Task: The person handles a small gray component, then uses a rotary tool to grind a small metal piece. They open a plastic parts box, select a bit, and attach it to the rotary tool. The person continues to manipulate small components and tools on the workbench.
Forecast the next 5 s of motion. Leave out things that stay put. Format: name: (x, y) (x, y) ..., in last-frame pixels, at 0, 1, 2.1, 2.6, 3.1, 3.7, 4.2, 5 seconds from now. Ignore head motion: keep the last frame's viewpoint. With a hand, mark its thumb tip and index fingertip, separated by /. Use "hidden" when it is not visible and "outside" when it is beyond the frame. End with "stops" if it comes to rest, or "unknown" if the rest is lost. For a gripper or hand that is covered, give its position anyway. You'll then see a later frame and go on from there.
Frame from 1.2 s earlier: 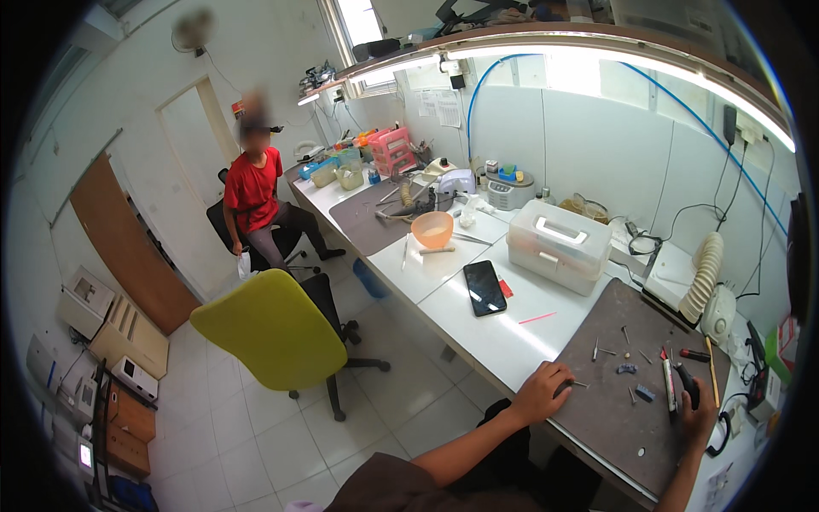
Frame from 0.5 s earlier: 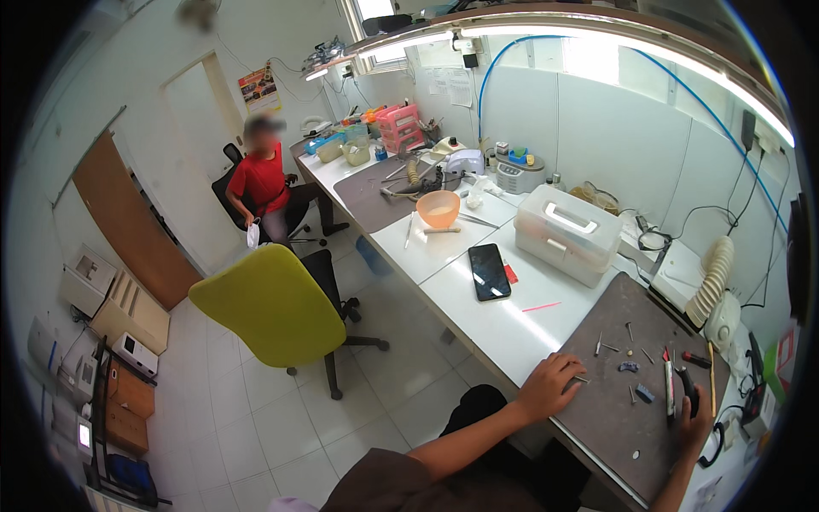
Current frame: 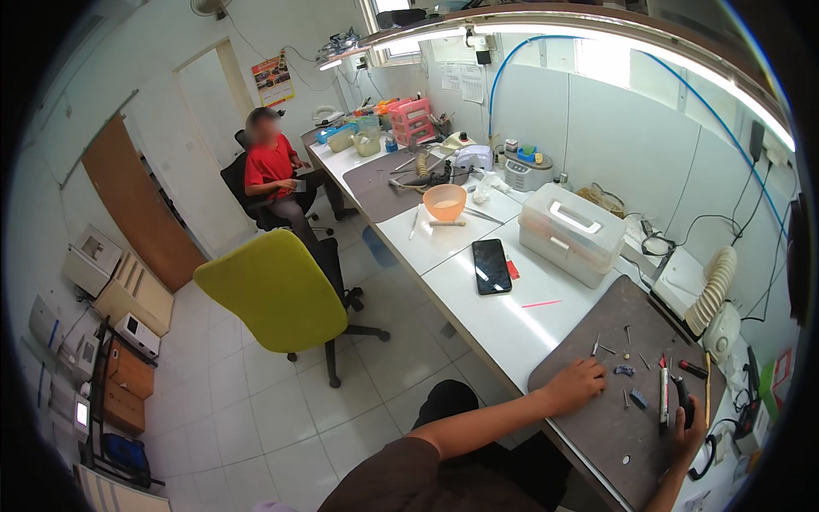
black rotary tool handpiece: (685, 401) (677, 409) (663, 406) (675, 404) (671, 397) (672, 414) (670, 408) (681, 402)
left hand: (593, 396)/(599, 388) (592, 359)/(597, 352) (567, 337)/(574, 329) (607, 372)/(615, 363) (638, 373)/(651, 363) (664, 413)/(661, 402) (662, 407)/(675, 396) (653, 363)/(653, 357)
right hand: (683, 410)/(691, 399) (675, 419)/(685, 406) (660, 417)/(672, 401) (671, 414)/(681, 400) (674, 406)/(677, 404) (658, 417)/(677, 403) (659, 416)/(674, 401) (677, 416)/(692, 399)

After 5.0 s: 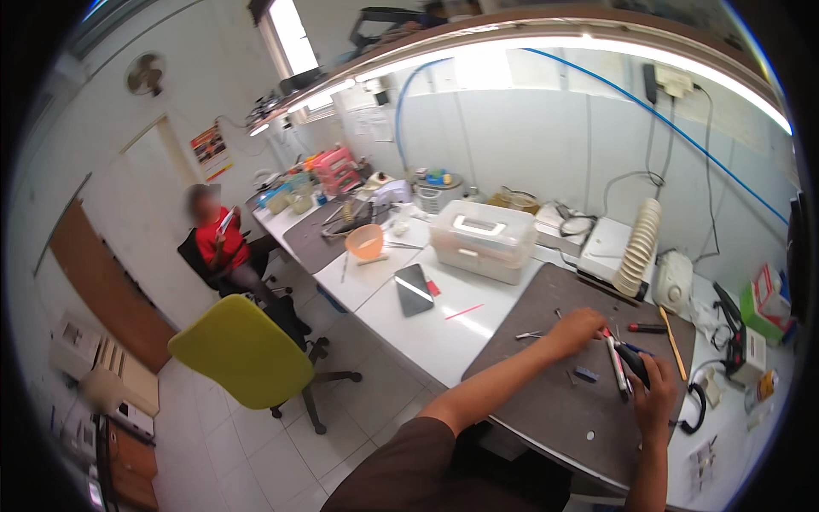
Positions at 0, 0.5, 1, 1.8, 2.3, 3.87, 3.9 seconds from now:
black rotary tool handpiece: (633, 364) (620, 371) (626, 376) (653, 355) (717, 348) (588, 398) (588, 397)
metal bit with gray head: (506, 371) (506, 371) (506, 371) (506, 371) (506, 371) (555, 387) (556, 387)
left hand: (597, 336)/(595, 331) (579, 345)/(581, 341) (576, 339)/(583, 319) (487, 343)/(491, 338) (484, 364)/(487, 349) (555, 395)/(553, 381) (556, 395)/(554, 381)
right hand: (635, 378)/(645, 357) (628, 386)/(629, 367) (628, 386)/(631, 368) (649, 364)/(660, 345) (717, 362)/(723, 340) (588, 410)/(600, 391) (589, 409)/(601, 391)

